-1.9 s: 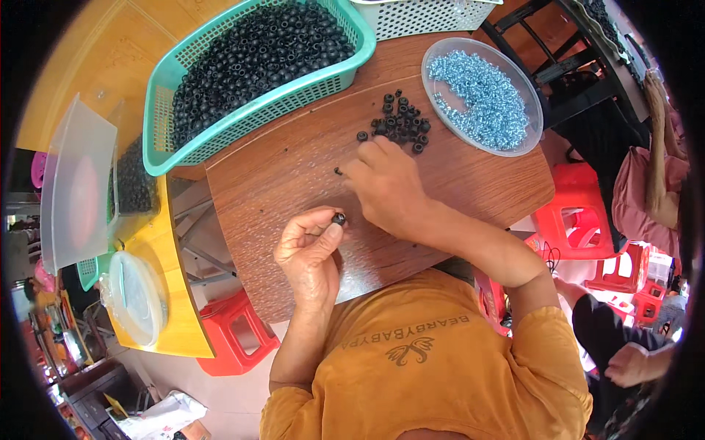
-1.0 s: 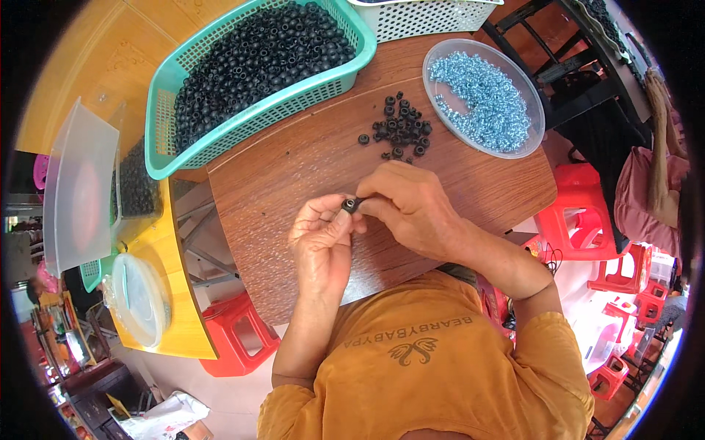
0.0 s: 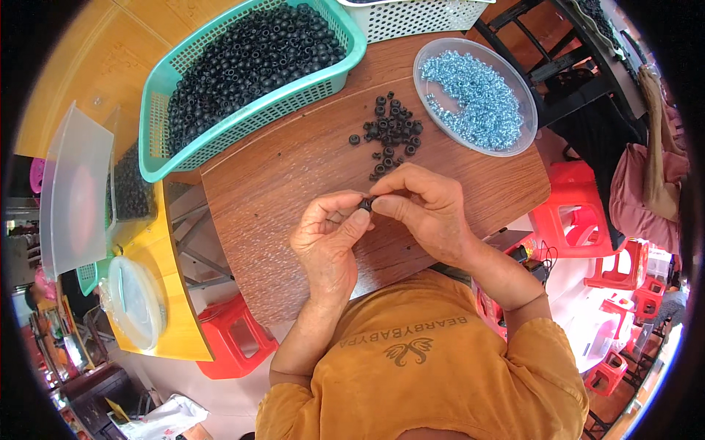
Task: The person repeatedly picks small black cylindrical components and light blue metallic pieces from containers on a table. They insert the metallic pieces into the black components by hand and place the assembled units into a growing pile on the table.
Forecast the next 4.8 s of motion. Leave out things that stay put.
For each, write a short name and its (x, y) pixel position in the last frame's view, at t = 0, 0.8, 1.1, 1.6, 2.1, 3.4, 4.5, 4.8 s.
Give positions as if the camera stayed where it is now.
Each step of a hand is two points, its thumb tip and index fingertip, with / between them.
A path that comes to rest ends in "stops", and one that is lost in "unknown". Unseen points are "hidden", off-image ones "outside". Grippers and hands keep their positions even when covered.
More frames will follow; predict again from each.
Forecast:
black round bead housing: (366, 205) (378, 204) (382, 204) (382, 204) (384, 204) (427, 96) hidden hidden
black round bead housing: (355, 140) (355, 140) (355, 140) (355, 140) (355, 140) (348, 140) (377, 175) (381, 197)
left hand: (364, 213)/(352, 197) (375, 212)/(366, 198) (378, 211)/(371, 198) (378, 210)/(371, 197) (376, 209)/(367, 198) (353, 149)/(347, 129) (363, 171)/(360, 155) (375, 199)/(372, 186)
right hand: (380, 205)/(379, 195) (393, 203)/(395, 197) (397, 201)/(400, 196) (399, 202)/(400, 195) (393, 217)/(397, 191) (422, 107)/(426, 89) (391, 178)/(390, 167) (399, 200)/(394, 187)

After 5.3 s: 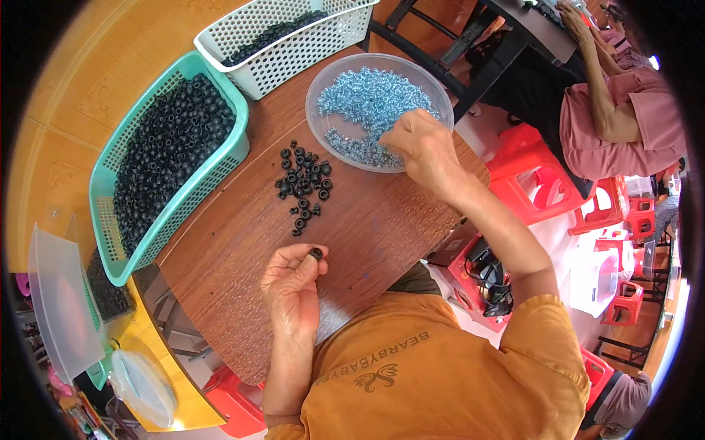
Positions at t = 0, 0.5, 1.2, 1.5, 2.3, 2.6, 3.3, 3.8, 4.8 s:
black round bead housing: (316, 254) (316, 251) (310, 254) (309, 257) (301, 271) (287, 273) (285, 271) (289, 263) (291, 267)
small black plug: (296, 232) (296, 232) (296, 232) (296, 232) (296, 232) (296, 236) (295, 243) (295, 249) (297, 259)
left hand: (311, 257)/(305, 250) (312, 255)/(307, 248) (307, 257)/(302, 249) (305, 260)/(299, 251) (298, 273)/(291, 264) (287, 276)/(281, 267) (283, 275)/(278, 266) (289, 267)/(281, 258) (295, 267)/(283, 260)
right hand: (399, 150)/(385, 142) (393, 153)/(387, 148) (325, 249)/(323, 240) (324, 254)/(315, 245) (333, 265)/(314, 249) (308, 243)/(304, 234) (298, 242)/(299, 236) (299, 250)/(294, 240) (307, 260)/(297, 253)

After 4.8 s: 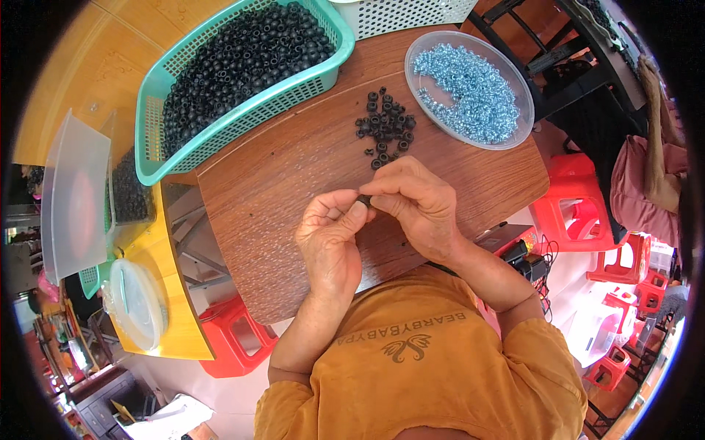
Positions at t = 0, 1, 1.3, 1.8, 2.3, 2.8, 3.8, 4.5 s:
black round bead housing: (363, 201) (376, 195) (373, 200) (403, 144) (431, 88) hidden hidden hidden
black round bead housing: (377, 164) (377, 164) (377, 164) (377, 164) (377, 164) (372, 171) (382, 189) (390, 202)
left hand: (359, 206)/(348, 196) (366, 197)/(354, 185) (363, 205)/(351, 193) (369, 203)/(359, 186) (370, 180)/(368, 161) (373, 179)/(369, 167) (371, 191)/(368, 182) (382, 204)/(377, 193)
right hand: (377, 202)/(371, 191) (380, 205)/(383, 181) (381, 205)/(383, 185) (379, 205)/(384, 191) (426, 106)/(430, 84) outside (393, 186)/(389, 176) (471, 122)/(472, 118)

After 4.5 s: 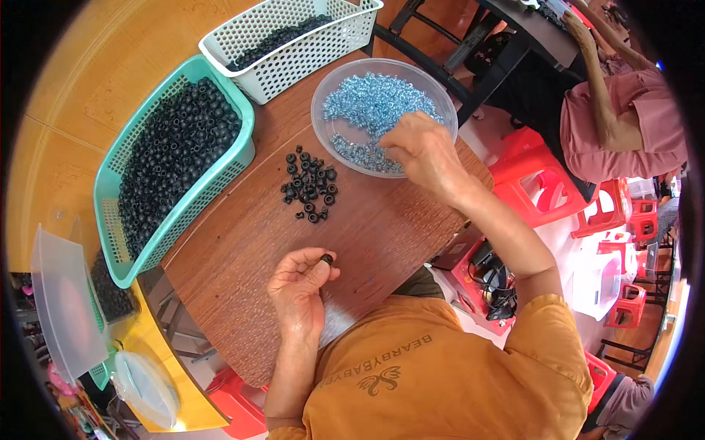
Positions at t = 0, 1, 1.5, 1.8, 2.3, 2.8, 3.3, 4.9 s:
black round bead housing: (327, 260) (323, 256) (327, 253) (328, 254) (323, 262) (318, 273) hidden (295, 268)
small black plug: (300, 216) (300, 216) (300, 216) (300, 216) (300, 216) (300, 216) (300, 216) (300, 257)
light blue metallic piece: hidden hidden (353, 211) (353, 216) (330, 259) hidden hidden hidden
left hand: (323, 262)/(316, 252) (321, 258)/(317, 248) (327, 255)/(322, 245) (327, 255)/(322, 246) (324, 264)/(316, 252) (323, 274)/(314, 263) (321, 278)/(308, 265) (296, 270)/(288, 259)
right hand: (390, 152)/(389, 149) (382, 158)/(379, 151) (380, 207)/(364, 199) (369, 215)/(360, 210) (340, 259)/(345, 254) (333, 267)/(335, 263) (318, 270)/(334, 273) (312, 259)/(302, 252)

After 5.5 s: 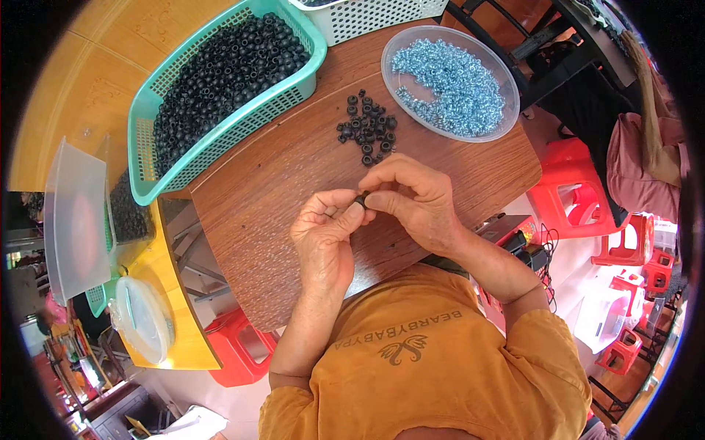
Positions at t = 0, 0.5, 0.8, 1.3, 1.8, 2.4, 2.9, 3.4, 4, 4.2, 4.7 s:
black round bead housing: (362, 200) (368, 202) (366, 202) (388, 183) (409, 165) outside hidden hidden hidden hidden hidden
black round bead housing: (367, 161) (367, 161) (367, 161) (367, 161) (367, 161) (355, 165) (345, 163) (351, 174) (374, 192) (374, 199) (375, 204)
left hand: (357, 206)/(349, 195) (360, 206)/(348, 193) (361, 207)/(348, 196) (363, 206)/(350, 193) (363, 178)/(351, 164) (355, 173)/(350, 163) (347, 171)/(341, 163) (349, 175)/(351, 171) (356, 188)/(363, 183) (357, 193)/(360, 186) (364, 204)/(364, 199)
right hand: (373, 199)/(368, 192) (377, 210)/(372, 188) (374, 206)/(375, 191) (372, 211)/(373, 193) (402, 175)/(412, 155) outside outside (390, 145)/(389, 134) (382, 199)/(378, 185) (383, 200)/(377, 187) (382, 202)/(377, 195)

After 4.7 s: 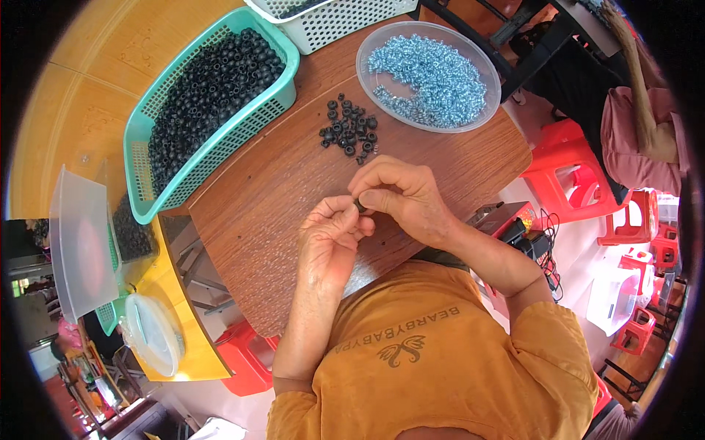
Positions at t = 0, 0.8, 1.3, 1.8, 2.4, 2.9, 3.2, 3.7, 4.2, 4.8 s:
black round bead housing: (360, 205) (361, 203) (361, 202) (362, 202) (365, 201) (360, 197) (357, 200) (349, 207) (343, 204) (343, 203)
right hand: (367, 201)/(362, 195) (444, 107)/(441, 101) (424, 108)/(416, 105) (407, 109)/(407, 105) (410, 108)/(415, 109) (378, 193)/(380, 191) (371, 199)/(378, 198) (367, 193)/(379, 203) (371, 171)/(375, 167) (365, 176)/(367, 172)

